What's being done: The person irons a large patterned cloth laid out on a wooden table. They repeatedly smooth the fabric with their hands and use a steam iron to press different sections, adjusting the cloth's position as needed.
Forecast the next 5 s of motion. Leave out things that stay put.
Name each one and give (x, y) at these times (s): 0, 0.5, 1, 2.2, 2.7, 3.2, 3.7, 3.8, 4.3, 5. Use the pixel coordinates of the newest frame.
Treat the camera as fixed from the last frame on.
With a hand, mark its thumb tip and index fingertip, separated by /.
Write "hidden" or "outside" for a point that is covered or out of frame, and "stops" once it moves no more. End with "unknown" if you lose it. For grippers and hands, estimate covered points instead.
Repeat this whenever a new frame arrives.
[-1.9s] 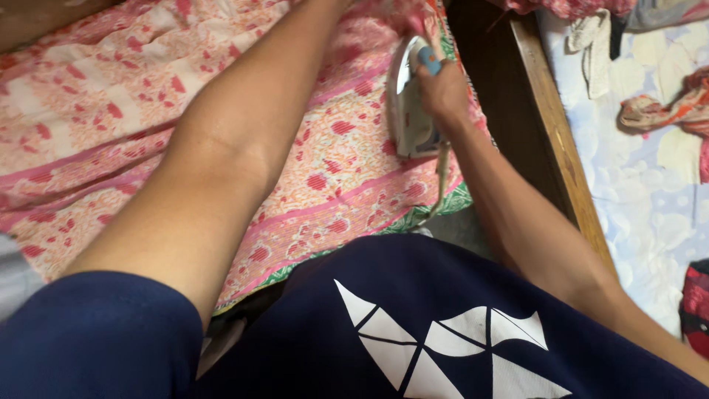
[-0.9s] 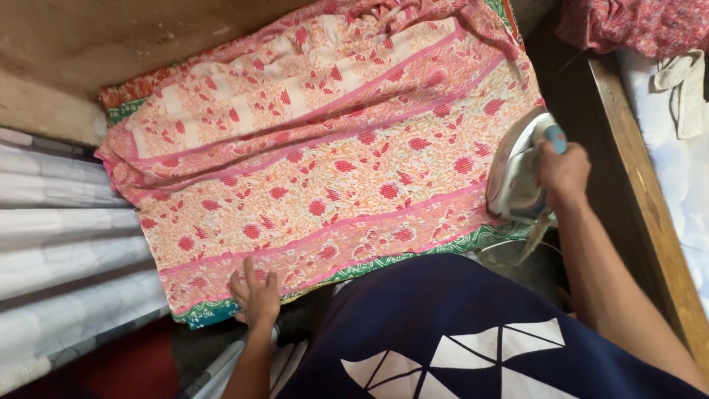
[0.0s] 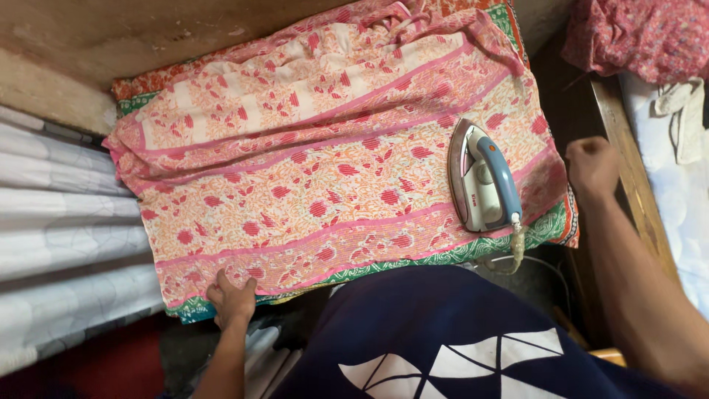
white steam iron with blue handle: (482, 180) (482, 180) (482, 180) (535, 146) (500, 199) (520, 148) (482, 208) (469, 212) (470, 183) (482, 207)
pink floral patterned cloth: (330, 150) (330, 151) (307, 166) stops
left hand: (255, 279)/(218, 270) (249, 281)/(213, 272) (250, 278)/(213, 270) (287, 263)/(232, 261) (288, 270)/(233, 265) (286, 272)/(231, 267) (284, 275)/(228, 272) (283, 278)/(227, 275) (275, 280)/(227, 263) (286, 265)/(247, 256)
right hand: (564, 149)/(563, 154) (565, 167)/(569, 167) (558, 145)/(554, 137) (545, 138)/(571, 108) (496, 184)/(519, 176) (515, 127)/(530, 138) (474, 198)/(484, 198) (465, 210)/(474, 199) (460, 175)/(476, 178) (477, 200)/(499, 194)

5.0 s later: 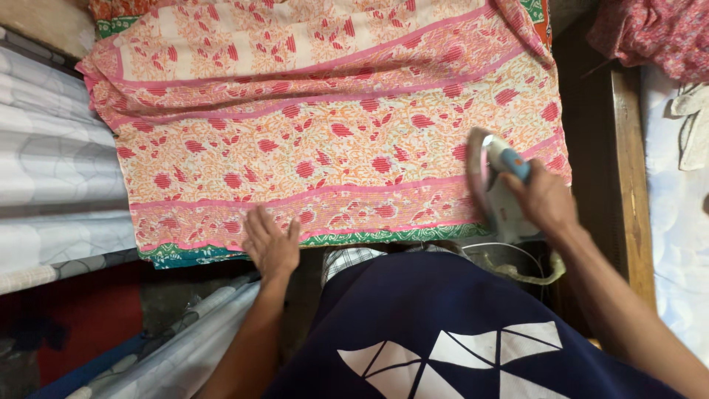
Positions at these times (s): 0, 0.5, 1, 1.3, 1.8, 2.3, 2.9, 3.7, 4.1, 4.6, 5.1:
white steam iron with blue handle: (504, 186) (516, 188) (461, 179) (453, 150) (481, 188) (476, 143) (425, 204) (401, 206) (402, 171) (406, 178) (398, 196)
left hand: (296, 220)/(258, 205) (318, 216)/(282, 188) (336, 219)/(289, 192) (337, 220)/(288, 193) (340, 228)/(286, 191) (335, 224)/(285, 194) (275, 229)/(257, 195) (299, 228)/(283, 192) (282, 249)/(265, 214) (239, 230)/(206, 207) (274, 223)/(249, 190)
right hand: (504, 176)/(527, 173) (513, 187)/(518, 171) (459, 162)/(467, 171) (448, 133)/(455, 139) (481, 174)/(492, 170) (484, 115)/(483, 125) (415, 195)/(428, 182) (394, 191)/(416, 187) (395, 147)/(413, 159) (400, 154)/(420, 163) (390, 184)/(417, 185)

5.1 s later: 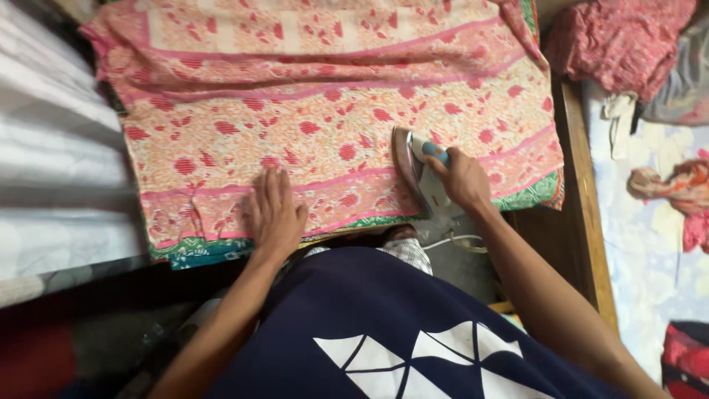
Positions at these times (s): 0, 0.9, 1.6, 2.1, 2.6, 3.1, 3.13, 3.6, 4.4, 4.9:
white steam iron with blue handle: (428, 174) (457, 139) (431, 136) (435, 135) (419, 181) (403, 152) (402, 150) (390, 153) (388, 181) (439, 159)
left hand: (303, 207)/(277, 173) (321, 198)/(301, 160) (299, 193)/(276, 164) (288, 200)/(255, 172) (276, 209)/(241, 183) (243, 213)/(211, 188) (252, 213)/(222, 186) (276, 207)/(242, 179) (244, 233)/(205, 209) (252, 228)/(239, 199)
right hand: (429, 161)/(446, 163) (455, 117)/(463, 124) (437, 102)/(440, 119) (436, 112)/(442, 123) (417, 178)/(426, 168) (405, 130)/(414, 140) (404, 127)/(413, 137) (384, 138)/(401, 136) (383, 172)/(400, 166) (442, 138)/(451, 149)

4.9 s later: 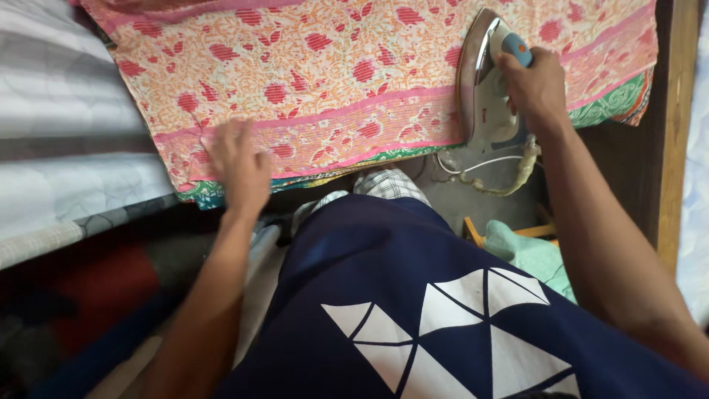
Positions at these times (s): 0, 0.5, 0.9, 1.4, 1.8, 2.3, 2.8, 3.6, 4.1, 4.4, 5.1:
white steam iron with blue handle: (492, 86) (447, 117) (387, 65) (407, 123) (464, 53) (471, 81) (456, 127) (413, 78) (368, 121) (449, 112) (437, 131)
left hand: (264, 152)/(250, 119) (289, 153)/(257, 115) (286, 159)/(253, 121) (287, 163)/(251, 124) (278, 163)/(245, 126) (272, 156)/(241, 117) (262, 155)/(231, 113) (209, 137)/(178, 103) (248, 189)/(193, 148) (183, 187)/(123, 157) (259, 173)/(218, 129)
right hand: (500, 57)/(510, 74) (440, 103)/(449, 101) (381, 36)/(394, 51) (399, 120)/(409, 102) (464, 25)/(475, 37) (466, 56)/(473, 65) (445, 109)/(461, 109) (404, 60)/(413, 70) (358, 116)/(373, 110) (450, 100)/(460, 105) (441, 108)/(442, 127)

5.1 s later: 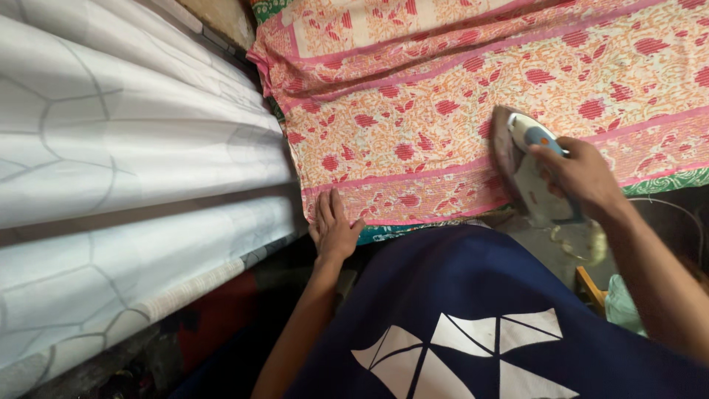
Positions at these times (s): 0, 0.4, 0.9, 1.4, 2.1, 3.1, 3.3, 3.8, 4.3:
white steam iron with blue handle: (534, 167) (499, 120) (462, 129) (464, 143) (469, 163) (484, 125) (485, 124) (488, 147) (442, 174)
pink floral patterned cloth: (515, 61) (515, 61) (515, 61) (515, 61) (456, 72) (366, 112) (382, 107) stops
left hand: (364, 220)/(331, 188) (368, 224)/(330, 190) (366, 188)/(347, 158) (345, 186)/(329, 154) (315, 216)/(315, 216) (342, 237)/(345, 227) (350, 233)/(353, 228) (367, 241)/(361, 240) (337, 172)/(327, 139)
right hand: (535, 145)/(540, 162) (506, 89)/(504, 104) (450, 111)/(457, 118) (459, 121)/(467, 132) (468, 146)/(475, 149) (486, 97)/(495, 106) (485, 99)/(495, 107) (486, 132)/(496, 127) (435, 175)/(445, 160)

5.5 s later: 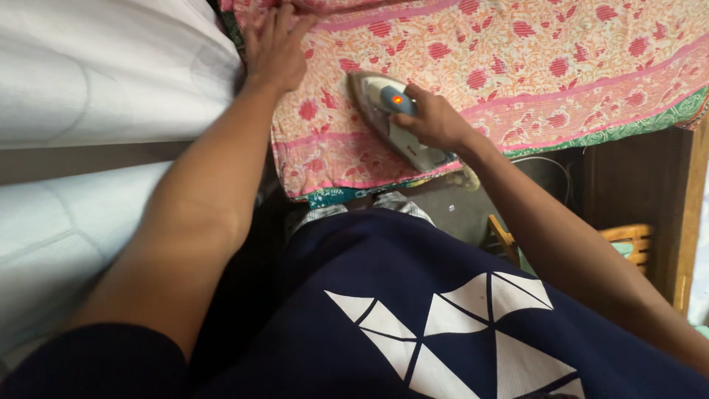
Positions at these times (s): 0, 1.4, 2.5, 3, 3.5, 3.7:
white steam iron with blue handle: (398, 121) (415, 151) (372, 153) (455, 115) (366, 65) (348, 41)
pink floral patterned cloth: (487, 28) (464, 47) (490, 15) outside stops
left hand: (296, 52)/(313, 19) (280, 183)/(282, 183) (293, 185)/(294, 190) (287, 163)/(273, 161) (327, 144)/(284, 138) (330, 147)/(290, 135)
right hand: (395, 116)/(403, 104) (419, 152)/(430, 138) (370, 158)/(381, 133) (448, 110)/(465, 98) (346, 43)/(366, 47) (322, 16)/(340, 27)

